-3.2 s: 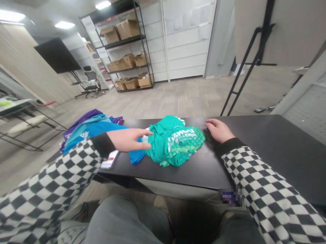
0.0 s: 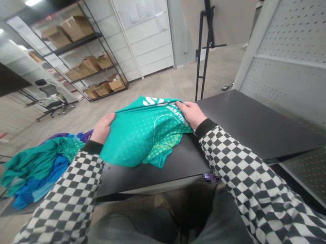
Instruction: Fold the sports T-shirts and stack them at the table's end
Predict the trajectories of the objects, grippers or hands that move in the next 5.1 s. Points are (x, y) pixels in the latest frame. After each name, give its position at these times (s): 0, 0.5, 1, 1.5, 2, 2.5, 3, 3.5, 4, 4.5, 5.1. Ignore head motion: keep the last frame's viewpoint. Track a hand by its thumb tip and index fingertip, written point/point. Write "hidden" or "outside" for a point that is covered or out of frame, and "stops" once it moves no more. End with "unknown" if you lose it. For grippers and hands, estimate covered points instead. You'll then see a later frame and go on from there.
teal Suzhou Marathon T-shirt: (145, 132) (158, 136) (152, 157) (160, 143) (157, 136) (170, 140) (162, 157) (173, 154) (177, 152) (163, 154) (169, 153)
right hand: (174, 102)/(177, 111) (177, 117)/(178, 107) (176, 118)/(175, 110) (181, 113)/(188, 100) (186, 111)/(184, 105) (196, 136)/(200, 138) (156, 135)/(152, 133) (196, 119)/(199, 112) (186, 114)/(189, 109) (183, 130)/(188, 120) (176, 119)/(181, 110)

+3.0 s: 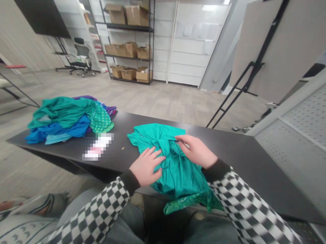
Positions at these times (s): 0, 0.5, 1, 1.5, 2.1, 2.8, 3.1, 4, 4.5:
teal Suzhou Marathon T-shirt: (173, 163) (179, 164) (181, 165) (168, 160) (172, 161) (173, 163) (172, 159) (162, 154) (159, 157)
left hand: (159, 169)/(165, 159) (127, 139)/(128, 140) (164, 139)/(159, 133) (149, 139)/(149, 130) (162, 130)/(161, 122) (173, 126)/(170, 120) (174, 129)/(170, 122) (141, 139)/(139, 130) (139, 139)/(140, 132)
right hand: (179, 142)/(173, 138) (210, 144)/(213, 139) (203, 136)/(206, 132) (195, 148)/(201, 141) (192, 135)/(198, 130) (194, 131)/(198, 126) (189, 134)/(194, 128) (213, 146)/(209, 143) (217, 144)/(213, 140)

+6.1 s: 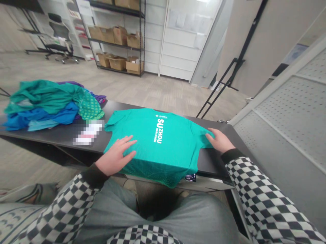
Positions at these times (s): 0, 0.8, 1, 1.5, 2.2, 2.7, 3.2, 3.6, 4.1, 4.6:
left hand: (133, 151)/(135, 141) (136, 125)/(132, 118) (136, 124)/(132, 116) (93, 136)/(79, 123) (98, 125)/(92, 117) (122, 117)/(114, 117) (142, 123)/(139, 115) (137, 120)/(135, 113) (140, 133)/(139, 124) (138, 131)/(138, 122)
right hand: (204, 135)/(204, 130) (207, 137)/(208, 132) (207, 137)/(208, 132) (207, 137)/(209, 132) (207, 138)/(208, 133) (207, 139)/(209, 134) (190, 129)/(192, 124) (185, 127)/(187, 123) (184, 131)/(186, 126) (182, 129)/(186, 123)

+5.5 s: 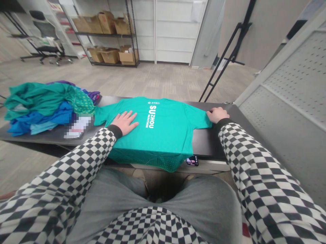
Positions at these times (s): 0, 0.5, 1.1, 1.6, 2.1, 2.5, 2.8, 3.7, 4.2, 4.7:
teal Suzhou Marathon T-shirt: (153, 131) (153, 130) (148, 129) (148, 129) (147, 130) (148, 131) (144, 132) (140, 130) stops
right hand: (206, 111)/(209, 111) (206, 109)/(209, 113) (205, 117)/(210, 115) (209, 116)/(211, 115) (207, 115)/(209, 115) (191, 103)/(193, 102) (158, 94)/(160, 93) (169, 115)/(167, 110) (169, 114)/(166, 109) (168, 114)/(168, 107)

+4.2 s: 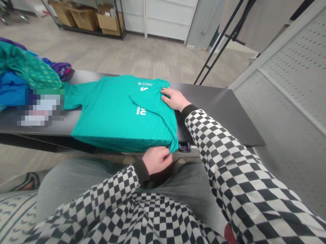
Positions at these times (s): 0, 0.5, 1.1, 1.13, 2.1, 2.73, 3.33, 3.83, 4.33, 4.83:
left hand: (170, 154)/(165, 161) (167, 153)/(163, 152) (167, 147)/(161, 151) (167, 147)/(161, 152) (166, 146)/(161, 153) (160, 148)/(160, 150) (138, 97)/(136, 102) (142, 100)/(138, 100) (141, 91)/(137, 89) (142, 91)/(138, 91)
right hand: (162, 97)/(159, 91) (161, 97)/(161, 89) (161, 98)/(161, 90) (161, 98)/(161, 90) (162, 98)/(161, 90) (161, 95)/(162, 90) (185, 78)/(180, 79) (194, 77)/(190, 83) (193, 78)/(187, 84) (191, 77)/(188, 85)

